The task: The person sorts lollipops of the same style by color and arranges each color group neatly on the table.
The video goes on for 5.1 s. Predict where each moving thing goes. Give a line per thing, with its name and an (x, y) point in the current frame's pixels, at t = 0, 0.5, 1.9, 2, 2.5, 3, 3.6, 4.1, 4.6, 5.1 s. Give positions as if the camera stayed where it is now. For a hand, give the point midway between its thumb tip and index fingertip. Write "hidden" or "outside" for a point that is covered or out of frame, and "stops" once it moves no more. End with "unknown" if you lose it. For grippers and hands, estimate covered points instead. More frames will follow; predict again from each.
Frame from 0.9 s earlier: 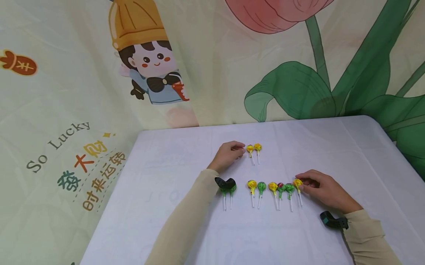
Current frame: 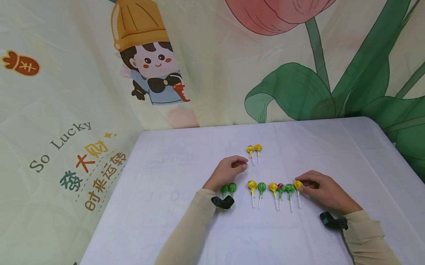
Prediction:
yellow lollipop: (298, 185) (299, 185) (300, 184) (299, 184) (301, 181) (301, 180) (300, 176) (294, 173) (287, 168) (285, 166)
left hand: (236, 163) (237, 175) (240, 183) stops
right hand: (283, 182) (283, 182) (285, 180) (285, 180) (287, 178) (287, 177) (287, 172) (281, 169) (273, 163) (271, 162)

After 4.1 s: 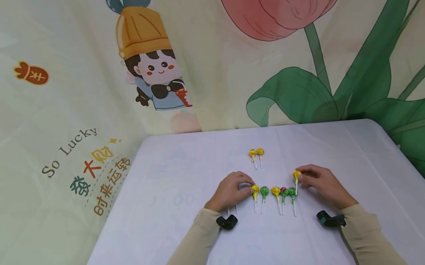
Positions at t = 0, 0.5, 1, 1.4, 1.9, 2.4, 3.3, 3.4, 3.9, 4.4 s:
yellow lollipop: (297, 176) (290, 171) (287, 168) (285, 165) (283, 158) (278, 156) (272, 152) stops
right hand: (283, 172) (276, 166) (273, 165) (271, 163) (270, 156) (265, 153) (260, 151) stops

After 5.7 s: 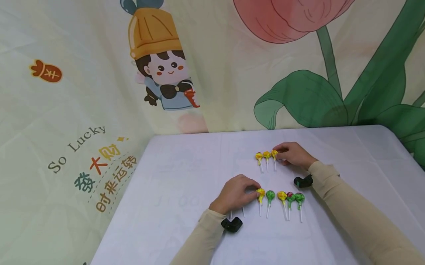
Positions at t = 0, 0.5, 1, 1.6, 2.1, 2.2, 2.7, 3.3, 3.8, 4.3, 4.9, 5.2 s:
yellow lollipop: (261, 194) (261, 193) (262, 193) (260, 191) (260, 187) (260, 187) (258, 186) (252, 181) (247, 175) (244, 170) (245, 165) (246, 163)
left hand: (248, 190) (248, 189) (250, 190) (248, 188) (248, 185) (247, 184) (245, 182) (240, 178) (234, 172) (232, 167) (233, 162) (233, 160)
right hand: (261, 153) (261, 153) (262, 153) (265, 152) (272, 155) (274, 155) (276, 161) (278, 170) (276, 176) (272, 183) (269, 188) (268, 189)

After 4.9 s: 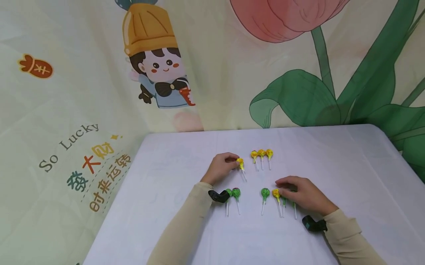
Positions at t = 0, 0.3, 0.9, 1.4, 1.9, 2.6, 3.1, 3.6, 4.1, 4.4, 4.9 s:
yellow lollipop: (240, 163) (242, 161) (246, 157) stops
left hand: (228, 160) (229, 159) (233, 154) (234, 153) (234, 153) (235, 152) (235, 152) (234, 152) (232, 152) (231, 152) (226, 157)

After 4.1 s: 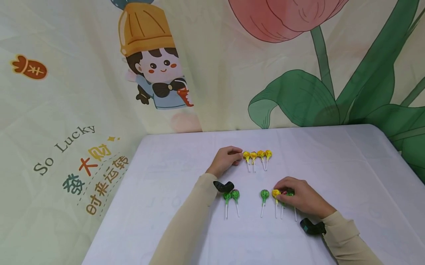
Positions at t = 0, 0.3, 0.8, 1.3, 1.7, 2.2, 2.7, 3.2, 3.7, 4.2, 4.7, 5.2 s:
left hand: (231, 153) (230, 154) (225, 158) (221, 168) (219, 174) (218, 179) (218, 185) (219, 187) (220, 190) stops

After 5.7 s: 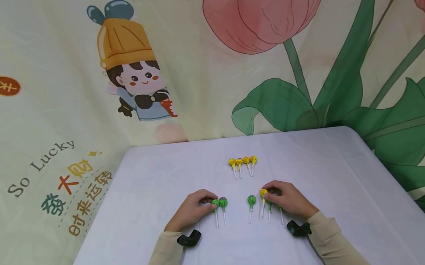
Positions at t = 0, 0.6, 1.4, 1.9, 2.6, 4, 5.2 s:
yellow lollipop: (264, 194) (264, 192) (266, 187) (269, 180) (269, 173) (265, 159) (261, 158)
right hand: (250, 191) (250, 189) (253, 184) (256, 178) (257, 171) (252, 157) (250, 156)

